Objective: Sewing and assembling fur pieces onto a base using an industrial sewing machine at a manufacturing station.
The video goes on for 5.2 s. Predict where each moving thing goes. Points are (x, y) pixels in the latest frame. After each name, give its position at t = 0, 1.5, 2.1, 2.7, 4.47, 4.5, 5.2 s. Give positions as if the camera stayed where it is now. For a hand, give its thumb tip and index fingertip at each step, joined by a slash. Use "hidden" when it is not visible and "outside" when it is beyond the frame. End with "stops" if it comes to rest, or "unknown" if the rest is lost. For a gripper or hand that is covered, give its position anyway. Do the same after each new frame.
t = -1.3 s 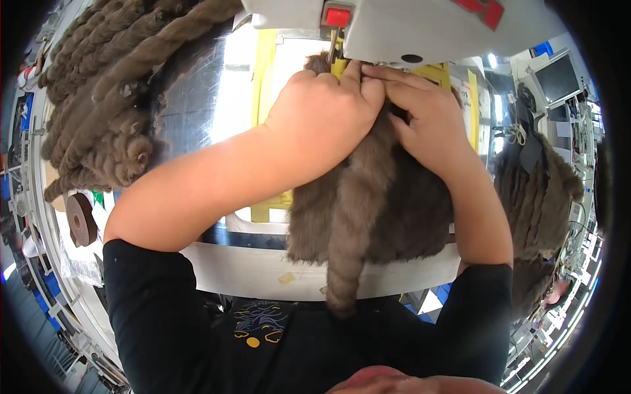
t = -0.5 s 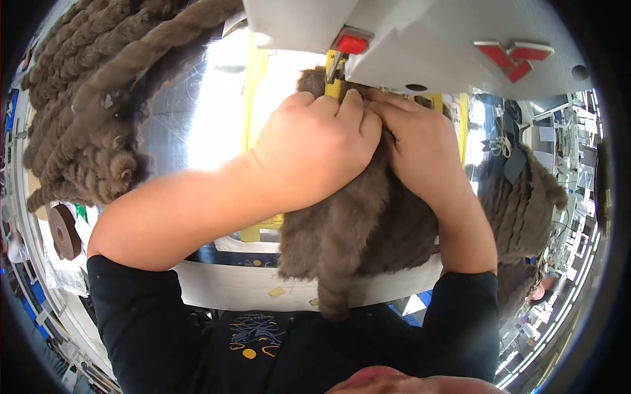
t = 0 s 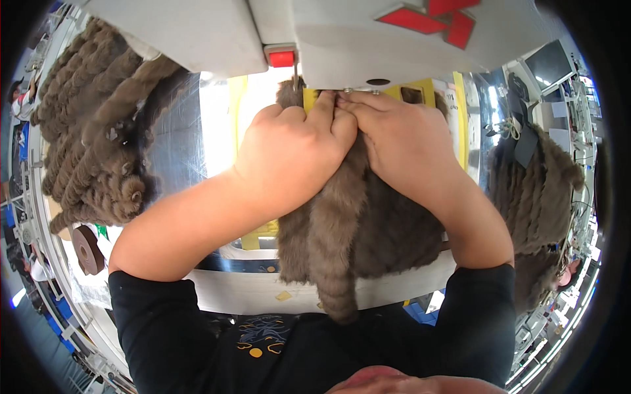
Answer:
brown fur panel with black straps: (375, 215) (388, 198) (387, 192) (395, 183) (371, 192) (372, 193) (373, 199)
twisted brown fur strip: (337, 212) (364, 217) (362, 212) (358, 201) (329, 205) (330, 205) (332, 212)
left hand: (318, 136)/(329, 113) (351, 184)/(367, 151) (349, 169)/(361, 140) (340, 142)/(357, 118) (299, 134)/(316, 112) (297, 136)/(315, 114) (308, 157)/(328, 135)
right hand: (370, 126)/(351, 106) (391, 120)/(367, 104) (390, 104)/(368, 94) (386, 75)/(359, 67) (371, 130)/(349, 114) (371, 132)/(349, 116) (383, 151)/(363, 139)

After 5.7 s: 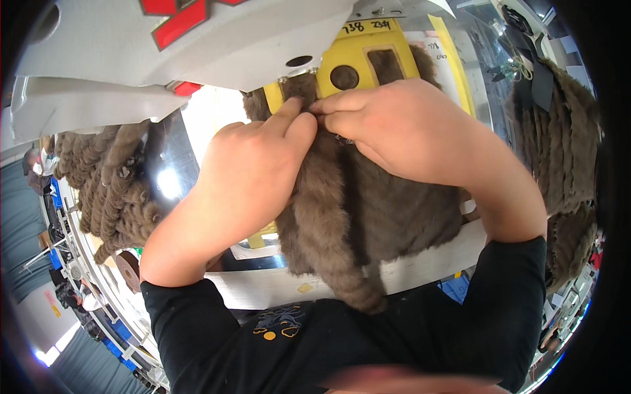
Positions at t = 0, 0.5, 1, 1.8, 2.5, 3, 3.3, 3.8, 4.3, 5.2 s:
brown fur panel with black straps: (363, 179) (366, 183) (327, 180) (291, 212) stops
twisted brown fur strip: (320, 197) (335, 214) (283, 247) (227, 311) (261, 319) (278, 306) (277, 271) (272, 238) (274, 264) (313, 215)
left hand: (285, 152)/(296, 127) (296, 180)/(318, 133) (314, 300)/(328, 283) (260, 332)/(233, 338) (299, 363)/(295, 363) (322, 358)/(317, 366) (347, 341)/(333, 324) (343, 310)/(329, 288) (344, 301)/(343, 295) (303, 170)/(356, 120)
right hand: (358, 132)/(337, 124) (365, 127)/(334, 118) (365, 139)/(329, 119) (296, 301)/(293, 292) (278, 308)/(287, 318) (308, 345)/(333, 346) (320, 341)/(336, 337) (370, 310)/(383, 303) (362, 328)/(362, 302) (332, 79)/(342, 83)

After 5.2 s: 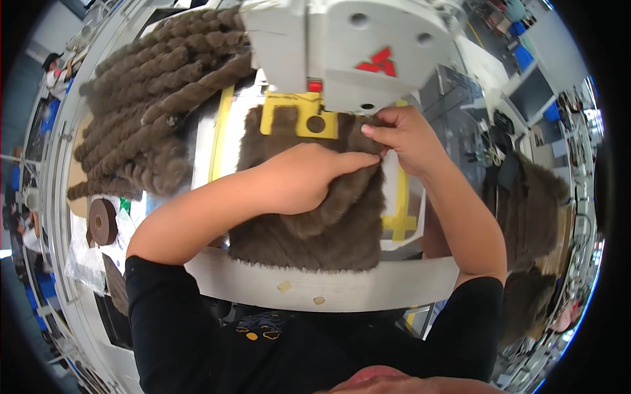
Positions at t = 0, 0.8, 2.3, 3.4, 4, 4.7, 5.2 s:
left hand: (321, 183)/(367, 161) (333, 160)/(348, 136) (328, 142)/(337, 133) (332, 147)/(333, 142) (336, 151)/(336, 147) (335, 147)/(337, 143) (337, 150)/(342, 137)
right hand: (362, 129)/(365, 135) (353, 131)/(359, 115) (355, 115)/(363, 107) (364, 150)/(356, 138) (369, 152)/(356, 132) (372, 148)/(361, 136) (380, 138)/(357, 127)

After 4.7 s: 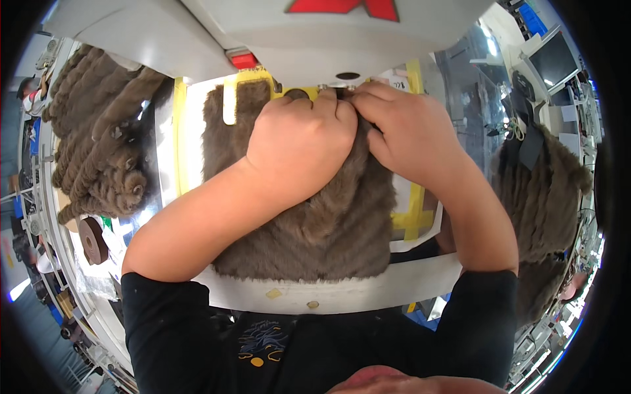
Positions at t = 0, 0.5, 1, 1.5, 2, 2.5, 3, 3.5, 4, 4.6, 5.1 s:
twisted brown fur strip: (317, 225) (316, 228) (272, 120) (274, 112) (271, 96) (333, 195) (310, 197) (305, 201) (304, 217) (310, 234) (308, 233)
left hand: (323, 124)/(326, 118) (325, 129)/(332, 111) (329, 163)/(348, 120) (329, 155)/(347, 109) (325, 143)/(341, 101) (304, 135)/(321, 103) (295, 126)/(308, 104) (296, 124)/(308, 105) (295, 141)/(311, 113) (303, 159)/(321, 132) (293, 161)/(312, 129)
right hand: (373, 122)/(357, 108) (384, 109)/(351, 96) (392, 100)/(357, 91) (402, 94)/(370, 83) (390, 76)/(384, 66) (379, 72)/(368, 63) (373, 108)/(341, 95) (368, 107)/(341, 99) (367, 122)/(342, 112) (377, 136)/(356, 129) (372, 136)/(346, 129)

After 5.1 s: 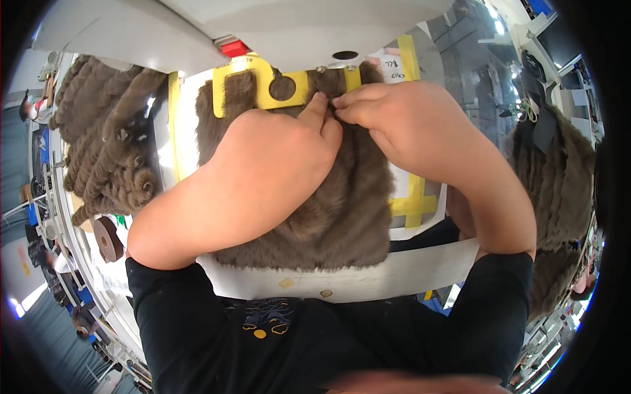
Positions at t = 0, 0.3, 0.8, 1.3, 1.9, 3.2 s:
brown fur panel with black straps: (308, 207) (308, 207) (363, 179) (373, 205) (355, 274) (359, 303)
twisted brown fur strip: (314, 222) (311, 223) (363, 212) (386, 233) (353, 312) hidden
left hand: (296, 150)/(313, 118) (298, 150)/(316, 117) (344, 201)/(342, 170) (367, 241)/(359, 232) (329, 271)/(309, 232) (252, 322)/(274, 313)
right hand: (375, 121)/(349, 116) (377, 122)/(351, 118) (415, 109)/(416, 111) (444, 142)/(428, 129) (416, 218)/(415, 195) (422, 308)/(428, 316)

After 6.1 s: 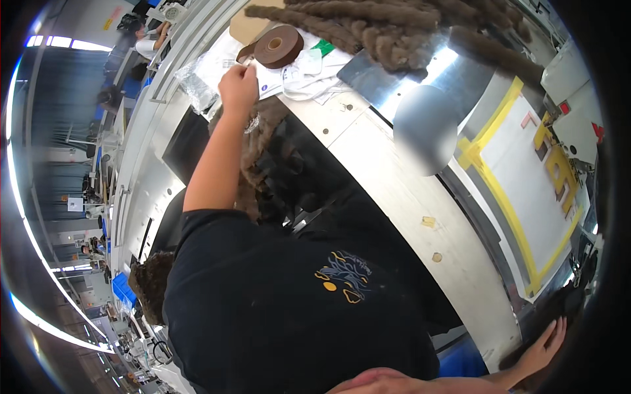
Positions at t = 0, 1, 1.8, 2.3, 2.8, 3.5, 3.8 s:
brown fur panel with black backing and straps: hidden (238, 105) (203, 73) (501, 183) (499, 194) (502, 221) (510, 228)
left hand: (260, 68)/(256, 74) (236, 118)/(238, 124) (166, 59)/(183, 42) (438, 159)/(480, 114) (461, 182)/(489, 149) (406, 254)/(438, 192) (444, 238)/(479, 223)

